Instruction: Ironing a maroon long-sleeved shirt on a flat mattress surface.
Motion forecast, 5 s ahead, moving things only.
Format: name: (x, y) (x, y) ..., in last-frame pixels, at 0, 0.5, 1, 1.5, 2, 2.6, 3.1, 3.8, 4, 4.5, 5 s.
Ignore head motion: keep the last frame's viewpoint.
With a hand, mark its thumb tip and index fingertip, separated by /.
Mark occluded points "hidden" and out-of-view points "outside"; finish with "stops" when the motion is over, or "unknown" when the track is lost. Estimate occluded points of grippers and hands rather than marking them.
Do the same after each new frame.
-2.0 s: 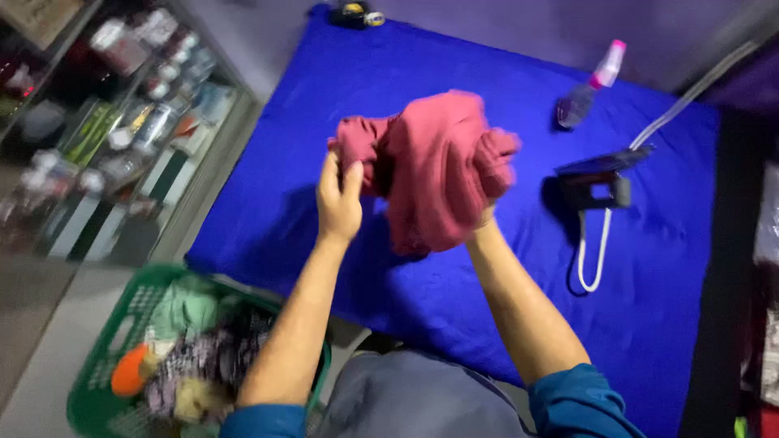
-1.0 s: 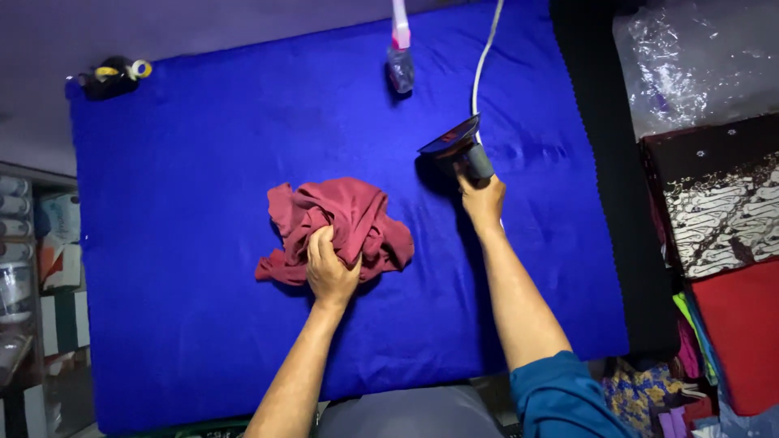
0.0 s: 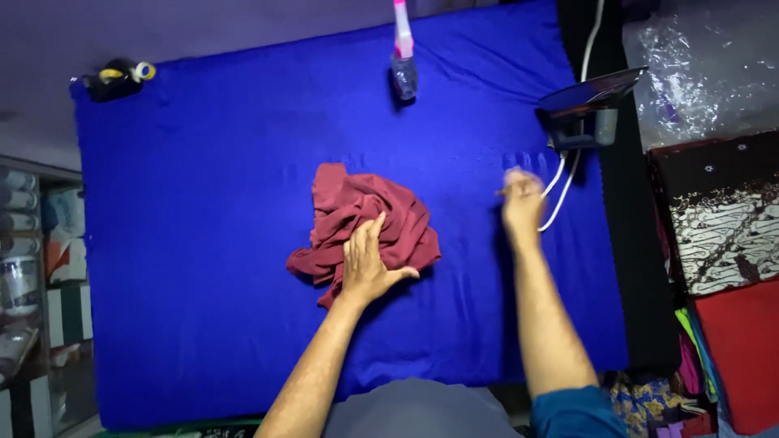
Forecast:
maroon long-sleeved shirt: (368, 221) (382, 207) (383, 204) (373, 205) (370, 212) (434, 210) (440, 205) (442, 221) (430, 217) (338, 188) (326, 189)
left hand: (408, 263)/(379, 215) (279, 219)/(290, 220) (277, 229)/(275, 226) (267, 227)/(266, 228) (286, 225)/(293, 220) (366, 216)/(352, 204) (389, 222)/(378, 194) (401, 216)/(392, 206) (367, 183)/(365, 180) (197, 180)/(187, 183) (318, 245)/(296, 236)
right hand: (505, 174)/(510, 174) (469, 185)/(473, 166) (467, 197)/(481, 180) (399, 218)/(426, 175) (378, 195)/(381, 197) (502, 202)/(489, 196) (427, 242)/(452, 225) (508, 185)/(505, 180) (502, 203)/(510, 187) (501, 170)/(502, 162) (480, 202)/(476, 187)

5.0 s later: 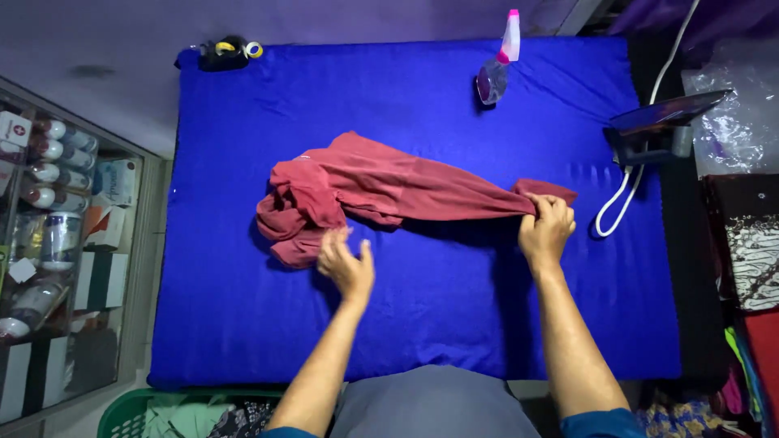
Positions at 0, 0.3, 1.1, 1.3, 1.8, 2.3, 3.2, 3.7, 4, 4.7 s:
maroon long-sleeved shirt: (377, 185) (377, 193) (397, 188) (403, 196) (371, 202) (304, 117) (326, 197) (343, 199) (349, 204) (334, 198)
left hand: (365, 239)/(345, 229) (404, 228)/(395, 223) (375, 213)/(367, 201) (345, 210)/(358, 199) (321, 191)/(330, 195) (185, 150)/(199, 140) (322, 244)/(317, 242) (320, 239)/(337, 236) (336, 243)/(335, 239) (422, 262)/(416, 237)
right hand: (532, 209)/(530, 193) (544, 206)/(542, 189) (576, 217)/(574, 209) (613, 232)/(605, 222) (505, 208)/(497, 203) (494, 149)/(493, 130) (486, 200)/(505, 195) (551, 235)/(554, 228) (567, 264)/(585, 266) (567, 256)/(576, 253)

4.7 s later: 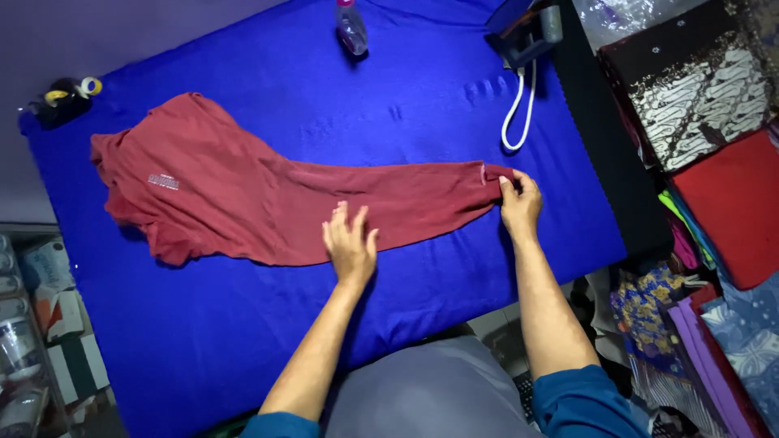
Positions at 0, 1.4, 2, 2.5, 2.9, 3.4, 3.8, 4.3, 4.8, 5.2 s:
maroon long-sleeved shirt: (265, 197) (271, 189) (268, 205) (262, 204) (270, 198) (310, 197) (314, 205) (317, 214) (322, 217) (329, 212)
left hand: (374, 229)/(357, 206) (473, 159)/(471, 142) (469, 157)/(464, 149) (468, 167)/(465, 152) (455, 225)/(454, 219) (525, 247)/(527, 243) (404, 189)/(414, 173) (361, 174)/(358, 168) (361, 183)/(356, 174) (365, 189)/(355, 175)
right hand: (503, 178)/(510, 173) (494, 185)/(510, 176) (465, 175)/(494, 161) (464, 169)/(476, 160) (478, 164)/(488, 163) (555, 178)/(566, 178) (539, 178)/(551, 171) (514, 182)/(518, 179) (518, 179)/(520, 176) (523, 178)/(525, 175)

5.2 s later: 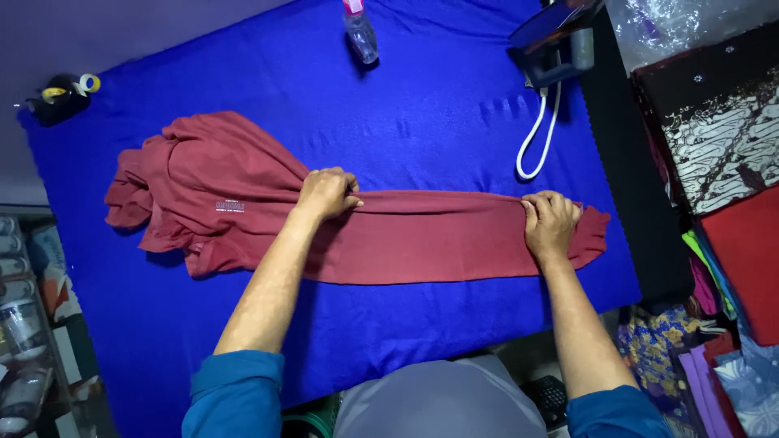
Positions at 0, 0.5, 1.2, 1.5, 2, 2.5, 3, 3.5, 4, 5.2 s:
maroon long-sleeved shirt: (323, 225) (328, 227) (304, 221) (306, 221) (289, 225) (298, 219) (278, 213) stops
clothes iron with white cord: (556, 46) (556, 46) (556, 46) (556, 46) (556, 46) (556, 46) (556, 46) (495, 57) (488, 59) (400, 204)
left hand: (361, 203)/(352, 189) (366, 187)/(357, 178) (414, 224)/(396, 190) (415, 230)/(395, 192) (424, 257)/(422, 227) (430, 260)/(428, 225) (437, 264)/(433, 224) (436, 275)/(433, 231) (426, 260)/(428, 225) (363, 273)/(339, 236)
right hand: (523, 203)/(526, 201) (524, 206)/(526, 205) (507, 220)/(528, 201) (515, 236)/(535, 212) (448, 253)/(455, 226) (544, 225)/(563, 215) (518, 211)/(533, 197) (498, 113)/(536, 95) (506, 89)/(535, 85) (400, 204)/(425, 192)

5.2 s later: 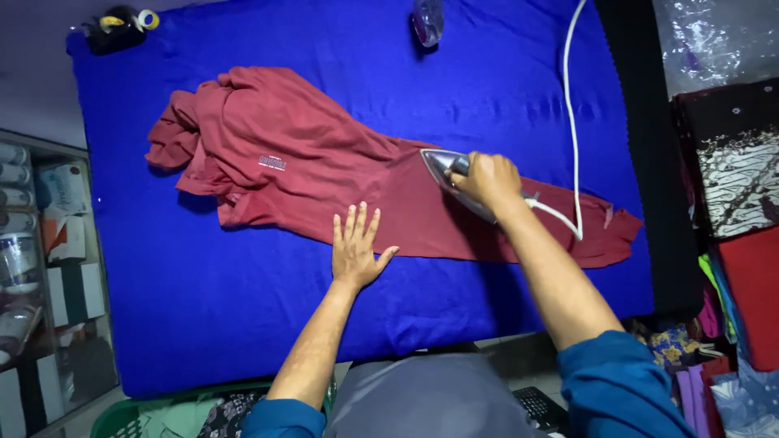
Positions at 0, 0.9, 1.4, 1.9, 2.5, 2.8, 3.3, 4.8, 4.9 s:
maroon long-sleeved shirt: (353, 180) (353, 180) (329, 164) (344, 170) (354, 174) (343, 170) (358, 176) stops
clothes iron with white cord: (469, 183) (445, 172) (450, 168) (448, 139) (454, 136) (454, 138) (453, 165) (426, 233) (428, 236)
left hand: (397, 248)/(377, 208) (400, 251)/(379, 211) (389, 140)/(378, 132) (392, 138)/(381, 134) (396, 136)/(396, 131) (396, 147)/(395, 140) (389, 191)/(386, 166) (386, 245)/(368, 220) (393, 254)/(370, 224)
right hand: (445, 182)/(471, 173) (437, 174)/(459, 165) (433, 198)/(450, 186) (423, 181)/(447, 176) (426, 178)/(447, 174) (427, 170)/(447, 169) (429, 193)/(448, 185) (425, 240)/(441, 227) (426, 239)/(442, 225)

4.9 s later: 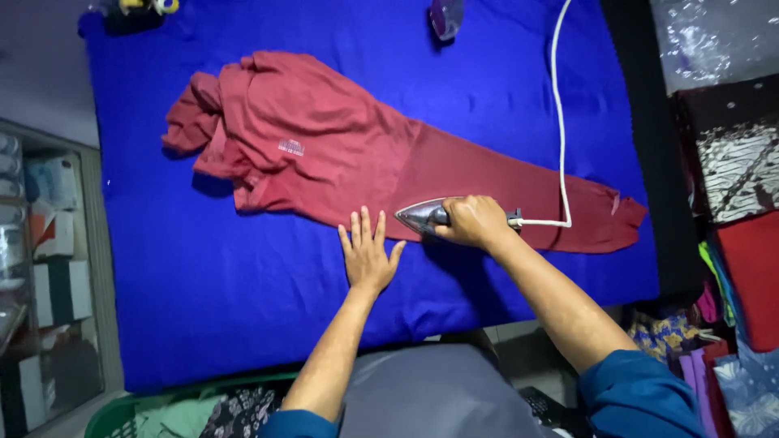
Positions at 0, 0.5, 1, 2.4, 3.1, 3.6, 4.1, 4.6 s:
clothes iron with white cord: (448, 219) (468, 190) (458, 224) (481, 205) (599, 211) (616, 211) (640, 210) (526, 230)
left hand: (402, 239)/(380, 208) (406, 244)/(380, 207) (404, 249)/(374, 209) (419, 219)/(403, 191) (432, 218)/(414, 189) (429, 220)/(412, 190) (427, 219)/(408, 188) (401, 245)/(374, 206)
right hand: (437, 225)/(453, 211) (451, 190)/(468, 179) (449, 232)/(460, 219) (464, 199)/(484, 193) (598, 191)/(622, 203) (613, 193)/(639, 207) (641, 187)/(666, 199) (506, 239)/(526, 225)

